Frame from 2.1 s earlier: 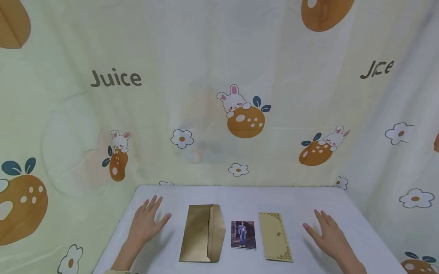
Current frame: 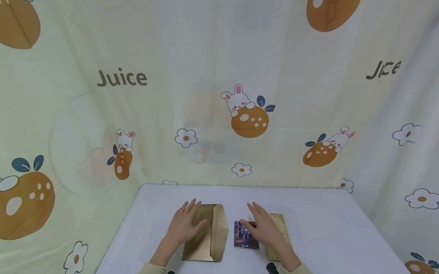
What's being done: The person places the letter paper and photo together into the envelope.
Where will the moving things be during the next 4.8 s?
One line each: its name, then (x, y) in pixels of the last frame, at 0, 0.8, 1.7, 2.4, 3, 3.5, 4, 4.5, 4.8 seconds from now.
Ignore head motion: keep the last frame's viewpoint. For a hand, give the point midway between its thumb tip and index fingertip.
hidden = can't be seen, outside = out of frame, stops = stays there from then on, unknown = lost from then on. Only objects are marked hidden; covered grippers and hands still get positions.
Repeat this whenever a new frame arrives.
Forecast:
right hand: (251, 210) (226, 224) (225, 228) (225, 228) (225, 229) (231, 226) (254, 224) (258, 225) (261, 218)

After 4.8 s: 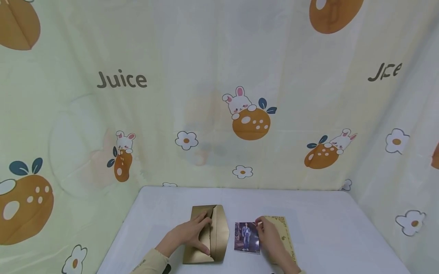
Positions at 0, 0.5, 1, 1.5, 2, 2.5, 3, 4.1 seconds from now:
photo of a person: (247, 237) (243, 229) (236, 231) (227, 233) (219, 234) (215, 236) (213, 238) hidden
right hand: (262, 221) (261, 214) (252, 216) (244, 217) (235, 217) (228, 219) (221, 221) (223, 221)

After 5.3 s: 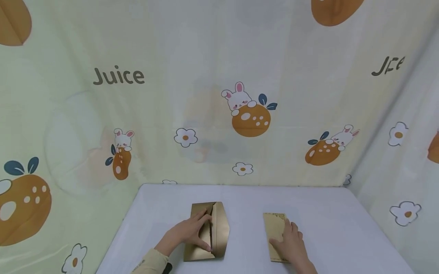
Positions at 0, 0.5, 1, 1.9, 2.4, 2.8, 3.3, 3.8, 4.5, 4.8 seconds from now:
tan decorated letter paper: (279, 237) (281, 238) (280, 236) (259, 227) (242, 228) (231, 229) (223, 228) (219, 228) (215, 233) (213, 237)
right hand: (284, 226) (294, 226) (295, 224) (274, 216) (258, 217) (247, 216) (239, 213) (235, 212) (223, 218) (220, 218)

